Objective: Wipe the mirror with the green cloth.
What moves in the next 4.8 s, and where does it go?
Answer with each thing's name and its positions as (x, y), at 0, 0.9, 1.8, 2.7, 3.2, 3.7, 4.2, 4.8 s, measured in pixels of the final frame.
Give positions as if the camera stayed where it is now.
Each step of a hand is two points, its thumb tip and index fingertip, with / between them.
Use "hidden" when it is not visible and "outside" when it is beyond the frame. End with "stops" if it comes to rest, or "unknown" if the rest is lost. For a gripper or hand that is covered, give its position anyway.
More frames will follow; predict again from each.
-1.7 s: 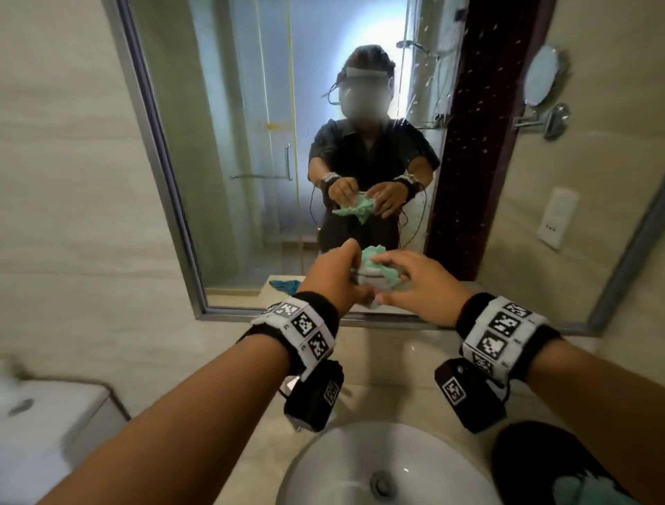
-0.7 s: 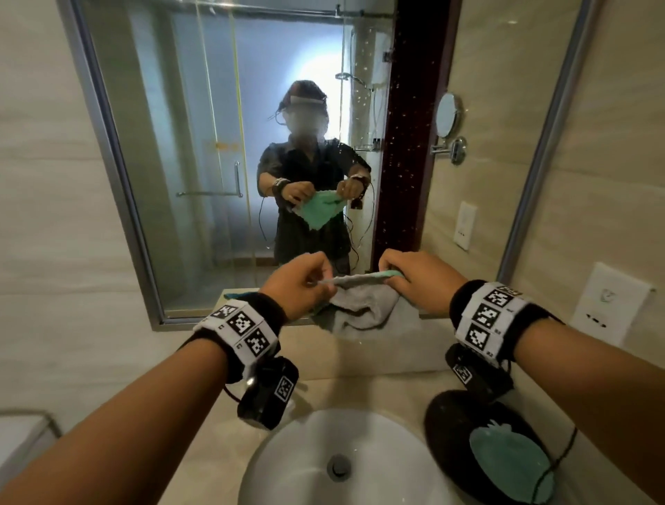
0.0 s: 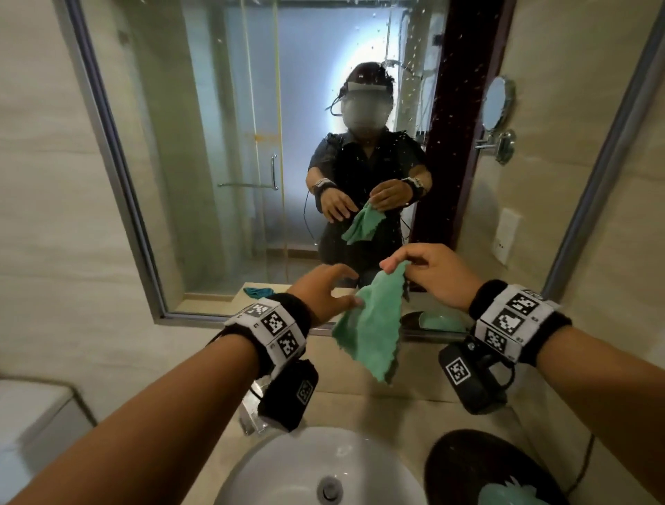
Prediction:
green and gray cloth: (373, 321) (368, 290) (365, 235) (367, 103) (357, 45) (354, 45) outside (331, 55)
left hand: (361, 300)/(357, 277) (345, 263)/(334, 252) (347, 196)/(356, 196) (337, 143)/(335, 81) (333, 96)/(316, 11) (329, 106)/(315, 13) stops
right hand: (400, 269)/(385, 272) (373, 280)/(376, 262) (369, 223)/(366, 209) (370, 112)/(369, 78) (353, 78)/(359, 39) (362, 102)/(349, 68) (368, 19)/outside (335, 84)/(321, 70)

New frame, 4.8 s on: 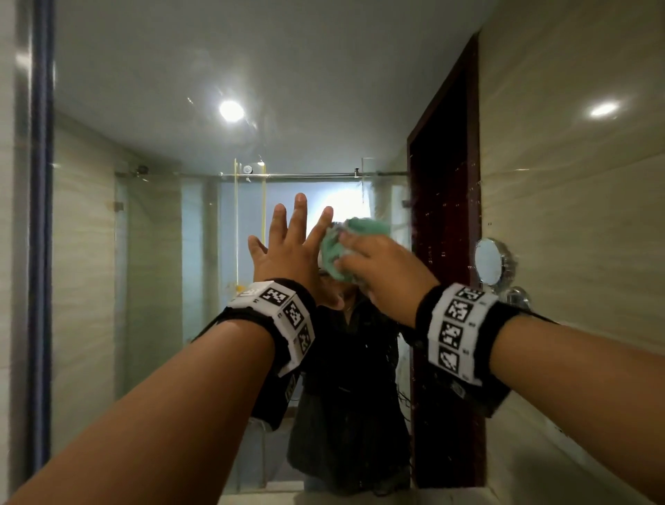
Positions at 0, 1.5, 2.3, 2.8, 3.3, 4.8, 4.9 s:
green and gray cloth: (349, 245) (427, 191) (392, 295) (374, 226) (397, 275) (432, 261) (424, 293)
left hand: (347, 301)/(327, 205) (345, 313)/(328, 208) (347, 314)/(326, 208) (326, 375)/(310, 262) (326, 376)/(310, 262) (355, 457)/(337, 342) (356, 461)/(338, 347)
right hand: (355, 274)/(337, 260) (423, 211)/(415, 194) (402, 327)/(369, 307) (365, 247)/(357, 227) (396, 291)/(380, 272) (440, 281)/(421, 265) (427, 323)/(410, 303)

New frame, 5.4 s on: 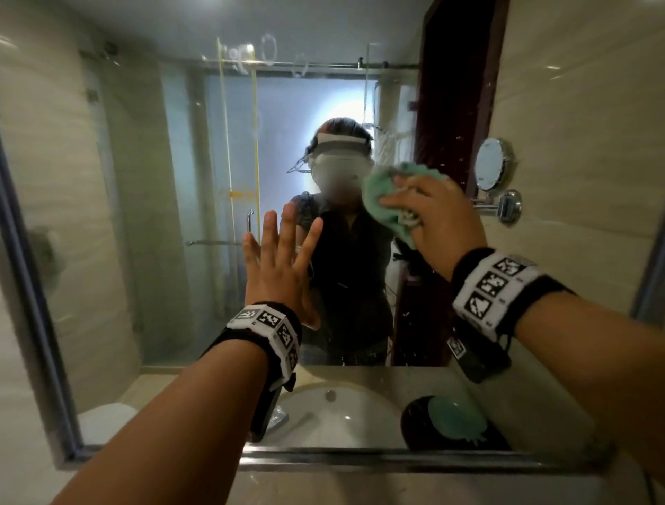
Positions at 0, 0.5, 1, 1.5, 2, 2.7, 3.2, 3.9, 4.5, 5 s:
green and gray cloth: (397, 198) (352, 283) (345, 286) (339, 248) (345, 358) (377, 418) (374, 410) (399, 404) (426, 193) (433, 122)
left hand: (326, 319)/(310, 215) (329, 319)/(308, 216) (329, 315)/(309, 217) (307, 384)/(294, 294) (308, 382)/(291, 300) (317, 410)/(309, 330) (361, 415)/(345, 346) (352, 412)/(347, 343) (370, 263)/(354, 156) (381, 200)/(365, 106)
right hand: (401, 226)/(382, 201) (372, 308)/(350, 298) (356, 324)/(339, 303) (347, 280)/(325, 262) (373, 384)/(348, 372) (400, 459)/(382, 446) (392, 452)/(375, 439) (412, 436)/(398, 427) (425, 227)/(407, 205) (435, 157)/(420, 131)

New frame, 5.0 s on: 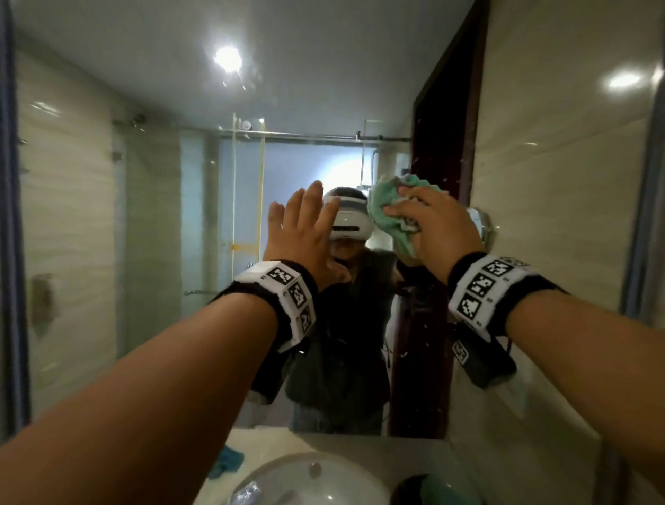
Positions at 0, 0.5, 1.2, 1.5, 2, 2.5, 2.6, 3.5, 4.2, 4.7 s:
green and gray cloth: (398, 207) (414, 139) (389, 148) (371, 124) (315, 49) (309, 37) (302, 51) (402, 110) (416, 148) (431, 142)
left hand: (351, 273)/(338, 193) (358, 244)/(359, 134) (348, 230)/(360, 132) (304, 189)/(275, 77) (296, 193)/(250, 88) (298, 193)/(251, 86) (297, 194)/(251, 87) (341, 207)/(327, 93) (361, 228)/(339, 111) (362, 227)/(339, 113)
right hand: (401, 236)/(387, 214) (417, 162)/(406, 142) (391, 177)/(379, 150) (372, 144)/(358, 124) (310, 61)/(303, 53) (313, 59)/(298, 31) (304, 84)/(286, 48) (397, 146)/(387, 110) (419, 188)/(400, 157) (417, 177)/(408, 135)

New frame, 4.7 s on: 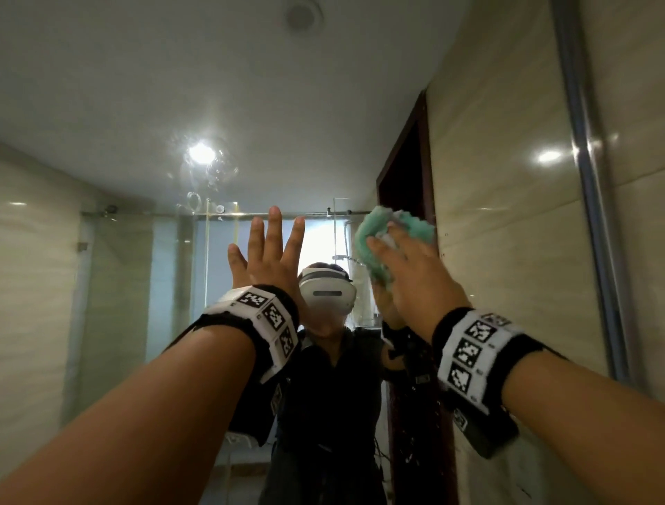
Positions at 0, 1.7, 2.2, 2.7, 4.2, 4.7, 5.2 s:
green and gray cloth: (390, 239) (391, 349) (398, 313) (416, 308) (413, 403) (430, 356) outside
left hand: (330, 329)/(296, 216) (349, 370)/(325, 277) (358, 425)/(320, 303) (360, 429)/(320, 305) (363, 432)/(321, 311) outside/(349, 425) outside/(345, 424)
right hand: (381, 273)/(367, 234) (388, 380)/(369, 342) (403, 354)/(378, 324) (421, 341)/(397, 305) (417, 437)/(391, 409) (447, 385)/(416, 351) outside

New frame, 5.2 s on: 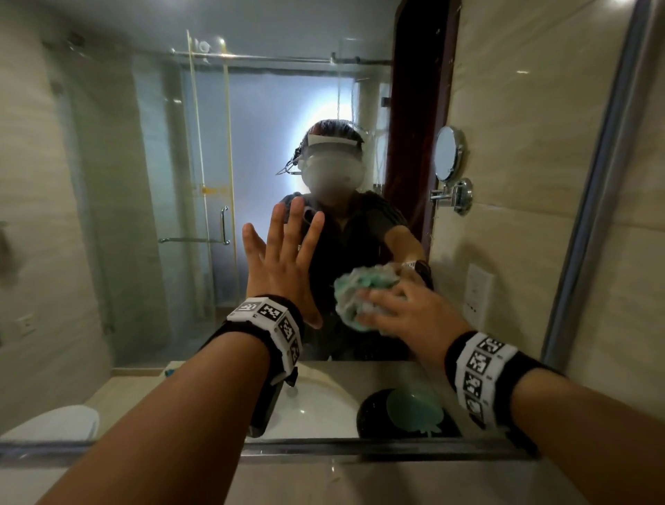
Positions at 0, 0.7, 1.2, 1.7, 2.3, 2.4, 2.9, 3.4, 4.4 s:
green and gray cloth: (366, 297) (370, 294) (360, 370) (371, 338) (388, 343) (395, 286) (446, 83) outside outside
left hand: (331, 317)/(309, 210) (336, 320)/(316, 221) (327, 398)/(318, 310) (326, 401)/(319, 314) (332, 336)/(330, 253) (347, 278)/(345, 189) (357, 182)/(347, 44) (384, 119)/outside (371, 111)/outside
right hand: (379, 330)/(355, 315) (390, 331)/(360, 313) (368, 404)/(346, 391) (381, 370)/(356, 350) (406, 364)/(384, 355) (411, 314)/(385, 299) (436, 105)/(423, 81) (476, 31)/outside (478, 0)/outside

